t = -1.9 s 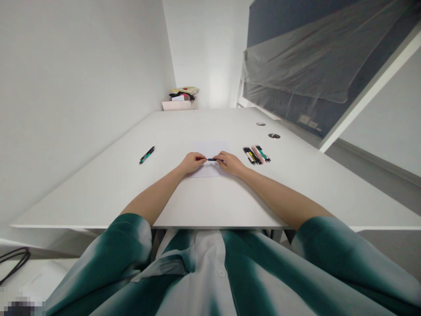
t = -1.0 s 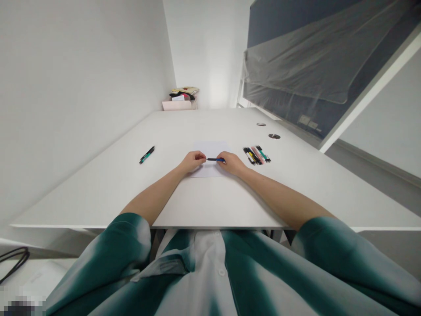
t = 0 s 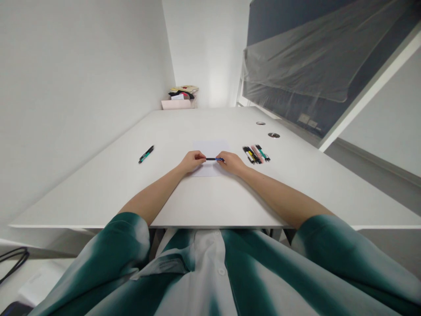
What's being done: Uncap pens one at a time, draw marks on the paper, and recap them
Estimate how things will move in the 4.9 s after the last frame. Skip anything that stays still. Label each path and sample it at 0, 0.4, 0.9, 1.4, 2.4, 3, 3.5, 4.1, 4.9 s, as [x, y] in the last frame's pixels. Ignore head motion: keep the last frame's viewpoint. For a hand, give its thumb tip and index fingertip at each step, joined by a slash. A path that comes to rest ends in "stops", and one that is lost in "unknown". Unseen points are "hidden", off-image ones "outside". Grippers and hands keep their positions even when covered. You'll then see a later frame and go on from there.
right hand: [219, 161]/[215, 160] [217, 161]/[214, 161] [217, 161]/[215, 160] [218, 161]/[216, 159] [219, 162]/[217, 158] [217, 161]/[216, 161] [218, 162]/[215, 161] [218, 161]/[215, 161] [226, 145]/[227, 148]

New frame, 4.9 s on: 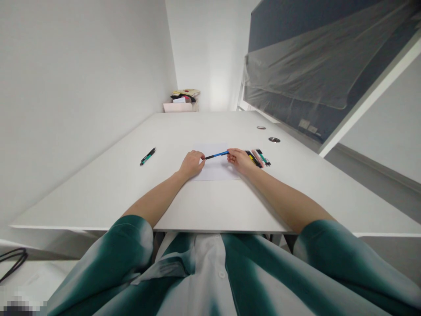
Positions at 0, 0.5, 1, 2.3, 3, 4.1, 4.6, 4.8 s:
blue pen with black grip: [218, 154] [220, 152] [229, 153] [227, 154] [217, 155] [214, 163] [244, 155] [245, 154]
left hand: [204, 160]/[204, 160] [207, 160]/[208, 160] [213, 167]/[212, 162] [213, 165]/[213, 160] [204, 161]/[205, 161] [206, 164]/[207, 161] [200, 161]/[202, 156] [200, 162]/[201, 157]
right hand: [227, 149]/[228, 151] [232, 144]/[221, 151] [218, 159]/[217, 161] [216, 159]/[215, 161] [229, 149]/[219, 153] [218, 167]/[215, 168] [244, 159]/[244, 157] [246, 158]/[246, 155]

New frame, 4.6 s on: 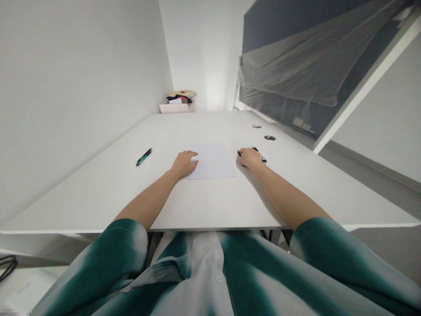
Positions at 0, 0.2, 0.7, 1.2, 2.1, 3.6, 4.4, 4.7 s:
green pen with black grip: [144, 158] [144, 158] [144, 158] [144, 158] [144, 158] [194, 156] [208, 156] [208, 155]
left hand: [196, 161]/[198, 156] [196, 162]/[198, 157] [196, 162]/[197, 159] [197, 164]/[196, 160] [180, 156]/[179, 154] [194, 156]/[195, 155] stops
right hand: [240, 158]/[240, 156] [242, 157]/[242, 155] [242, 157]/[241, 155] [222, 161]/[221, 158] [222, 161]/[220, 159] [217, 161]/[214, 158] [219, 157]/[217, 156] [221, 155]/[221, 155]

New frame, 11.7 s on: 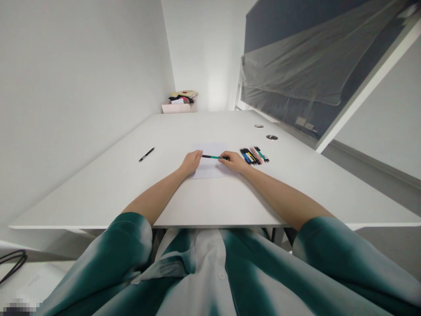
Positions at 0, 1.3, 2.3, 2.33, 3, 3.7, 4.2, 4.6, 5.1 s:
green pen with black grip: [214, 157] [215, 159] [216, 159] [216, 159] [217, 158] [221, 155] [220, 157] [227, 154] [221, 155]
left hand: [203, 151]/[199, 160] [202, 153]/[202, 161] [204, 154]/[203, 161] [204, 154]/[203, 160] [202, 153]/[200, 161] [206, 166]/[200, 170] [206, 160]/[209, 155] [198, 154]/[200, 154] [201, 157]/[204, 157]
right hand: [219, 160]/[219, 161] [218, 162]/[217, 164] [219, 161]/[218, 164] [219, 161]/[218, 164] [220, 160]/[219, 162] [223, 157]/[222, 160] [222, 159]/[221, 162] [232, 155]/[230, 157] [226, 158]/[222, 156]

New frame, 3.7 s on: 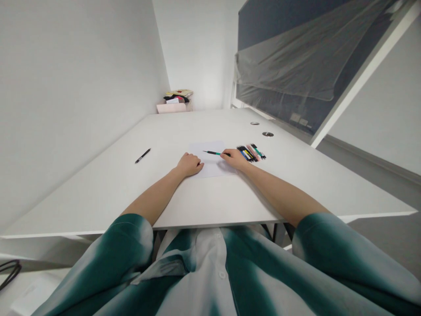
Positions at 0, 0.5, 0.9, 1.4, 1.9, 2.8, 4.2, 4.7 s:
thin pen ink refill: [205, 152] [203, 155] [202, 152] [205, 155] [211, 158] [211, 160] [216, 163] [216, 163]
left hand: [204, 165]/[197, 169] [203, 159]/[206, 154] [195, 154]/[197, 154] [198, 157]/[201, 156] [202, 160]/[204, 160] [202, 162]/[204, 162] [189, 159]/[191, 157] [189, 159]/[191, 157]
right hand: [221, 155]/[220, 158] [220, 158]/[219, 160] [229, 153]/[227, 156] [223, 156]/[220, 155] [223, 158]/[219, 156] [218, 162]/[215, 162] [223, 158]/[221, 156] [223, 158]/[221, 156]

